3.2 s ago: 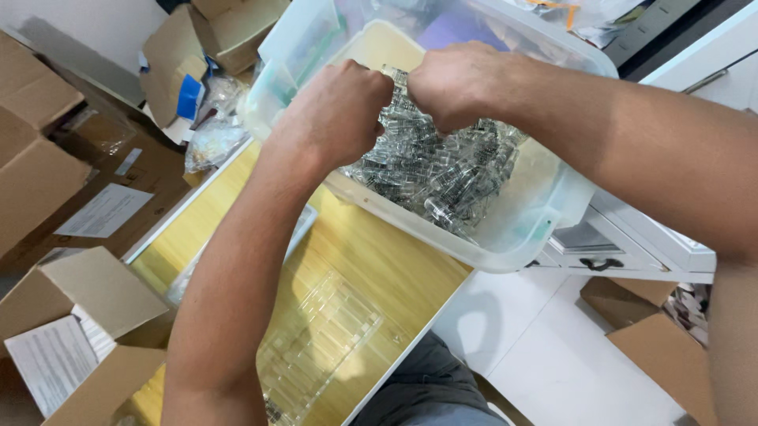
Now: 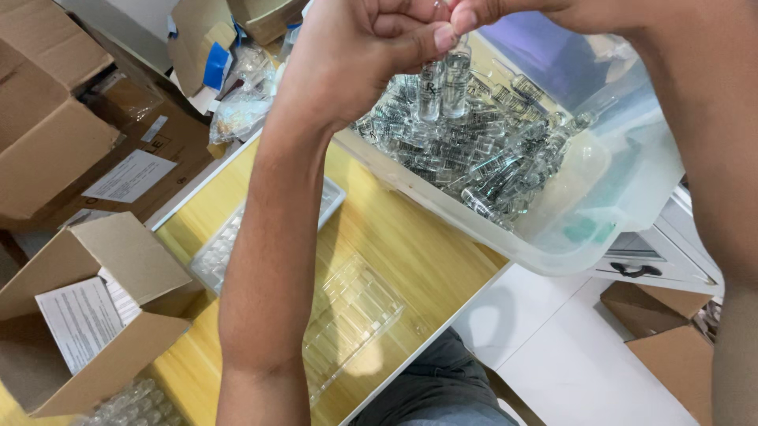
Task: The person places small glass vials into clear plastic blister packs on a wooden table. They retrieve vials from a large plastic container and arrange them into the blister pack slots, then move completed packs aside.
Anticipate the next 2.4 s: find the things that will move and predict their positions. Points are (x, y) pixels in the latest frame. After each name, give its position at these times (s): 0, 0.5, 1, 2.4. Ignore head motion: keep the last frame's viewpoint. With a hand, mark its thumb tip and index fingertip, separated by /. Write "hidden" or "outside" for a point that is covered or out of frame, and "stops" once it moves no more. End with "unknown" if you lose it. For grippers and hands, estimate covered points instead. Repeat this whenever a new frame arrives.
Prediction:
bunch of small glass vials: (441, 85) (430, 103) (432, 50) (444, 31)
left hand: (451, 35)/(451, 14) (454, 63)/(450, 42) outside/(397, 20) outside/(394, 15)

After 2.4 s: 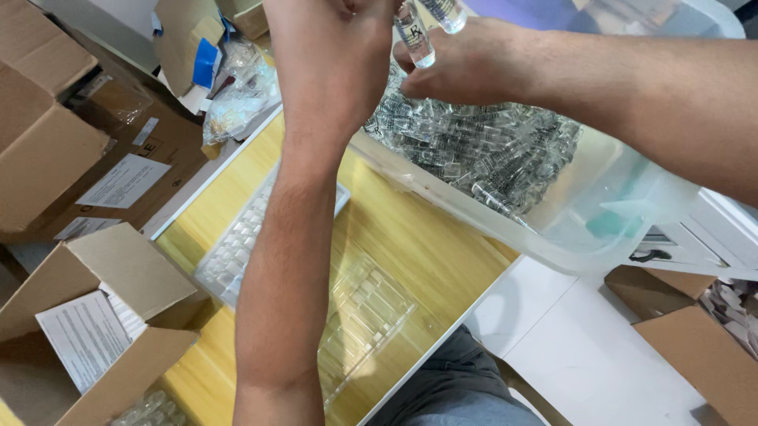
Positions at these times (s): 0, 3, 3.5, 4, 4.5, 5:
bunch of small glass vials: (426, 26) (374, 16) (359, 24) (346, 31) (366, 30) (371, 19)
left hand: outside/(374, 13) outside unknown
right hand: (423, 92)/(419, 90) (363, 57)/(389, 34) unknown

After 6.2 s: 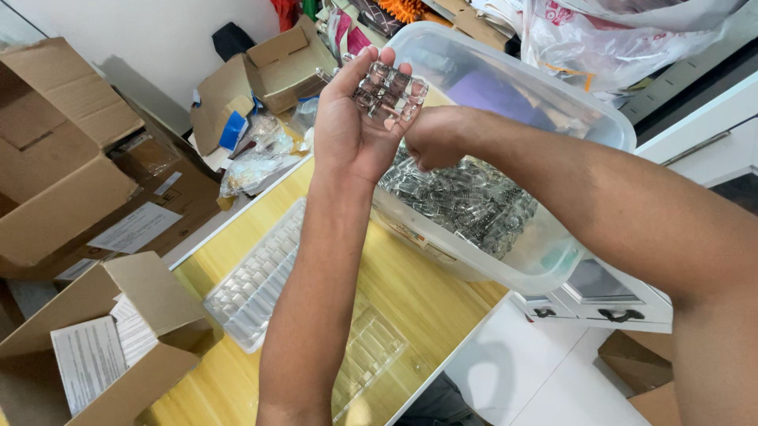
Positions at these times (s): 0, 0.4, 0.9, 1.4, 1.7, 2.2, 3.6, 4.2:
bunch of small glass vials: (386, 92) (385, 93) (388, 89) (386, 96) (396, 103) (428, 127) (440, 115) (435, 109)
small clear glass vial: hidden hidden hidden (420, 115) (464, 100) (484, 105) hidden (448, 83)
left hand: (365, 53)/(379, 52) (363, 52)/(379, 53) (365, 51)/(381, 51) (368, 55)/(376, 56) (386, 58)/(398, 50) (439, 79)/(462, 66) (446, 81)/(454, 67) (415, 47)/(464, 70)
right hand: (427, 167)/(434, 165) (431, 161)/(439, 166) (414, 152)/(389, 159) (444, 106)/(438, 103) (491, 68)/(477, 79) (509, 54)/(495, 72) unknown

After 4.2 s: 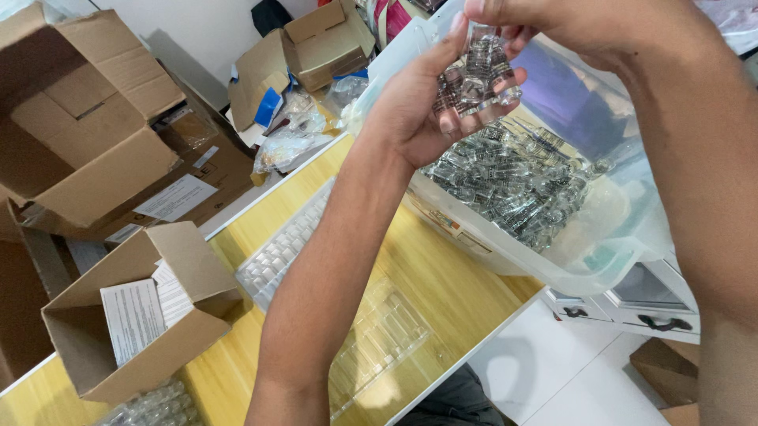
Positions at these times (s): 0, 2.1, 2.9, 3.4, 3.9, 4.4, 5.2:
bunch of small glass vials: (471, 85) (258, 338) (295, 408) (291, 417) (282, 425) outside outside
small clear glass vial: (486, 57) hidden (299, 409) (296, 411) stops
left hand: (453, 15)/(505, 41) (244, 328)/(254, 305) (303, 404)/(286, 381) (306, 406)/(286, 390) (284, 414)/(269, 397) (291, 424)/(280, 400) (295, 419)/(284, 398)
right hand: (478, 9)/(482, 21) (338, 295)/(323, 290) (324, 418)/(308, 412) (328, 405)/(314, 413) (329, 385)/(318, 387) (324, 399)/(313, 405) (328, 409)/(317, 414)

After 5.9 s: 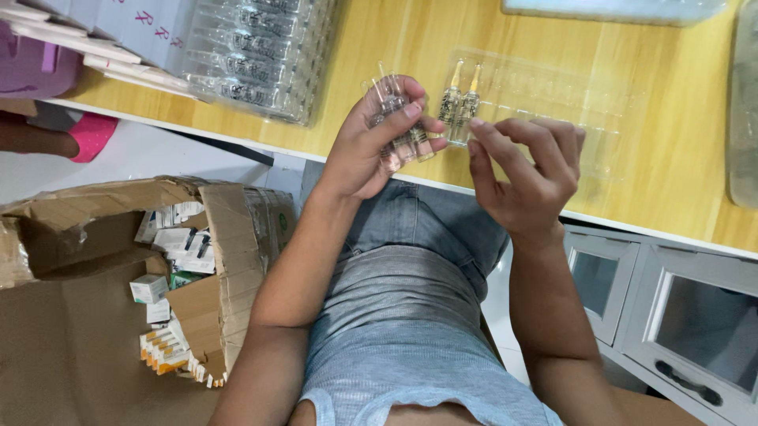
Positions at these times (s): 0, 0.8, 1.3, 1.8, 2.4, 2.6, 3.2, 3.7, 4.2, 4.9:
bunch of small glass vials: (400, 123) (388, 129) (374, 120) (381, 128) (391, 128) (392, 127) (393, 127) (396, 131) (398, 131) (390, 144)
small clear glass vial: hidden (415, 127) (445, 113) (420, 113) (440, 110) (499, 105) (485, 106) stops
left hand: (411, 110)/(417, 97) (388, 97)/(406, 91) (374, 91)/(391, 77) (383, 101)/(401, 92) (399, 104)/(413, 95) (398, 103)/(410, 94) (400, 101)/(414, 94) (403, 105)/(416, 98) (401, 105)/(423, 94) (400, 109)/(424, 102)
right hand: (472, 138)/(475, 125) (428, 156)/(431, 139) (458, 148)/(466, 148) (442, 167)/(425, 153) (450, 151)/(453, 139) (487, 141)/(502, 120) (478, 142)/(486, 123) (476, 144)/(473, 133) (458, 146)/(457, 126) (433, 154)/(437, 141)

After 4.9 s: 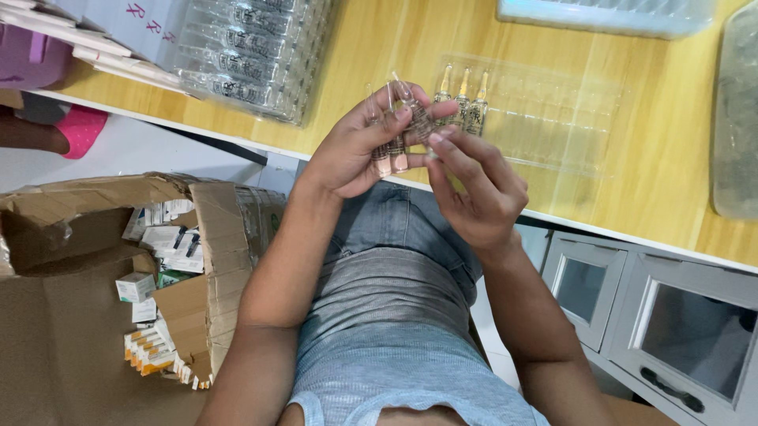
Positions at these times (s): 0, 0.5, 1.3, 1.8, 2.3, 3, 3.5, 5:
bunch of small glass vials: (388, 142) (390, 144) (389, 148) (385, 142) (460, 174) (449, 156) (439, 151) hidden
small clear glass vial: (419, 118) (427, 124) (495, 113) (510, 86) stops
small clear glass vial: hidden hidden hidden hidden (480, 170) (495, 151) (496, 149) (512, 123)
left hand: (400, 107)/(424, 101) (407, 111)/(440, 95) (407, 111)/(440, 89) (401, 108)/(438, 86) (490, 128)/(528, 96) (492, 151)/(506, 98) (481, 137)/(499, 106) (455, 128)/(470, 102)
right hand: (431, 154)/(436, 140) (431, 162)/(436, 150) (494, 145)/(495, 128) (520, 150)/(520, 127) (474, 190)/(508, 163) (501, 171)/(521, 154) (490, 181)/(518, 160) (511, 160)/(505, 137)

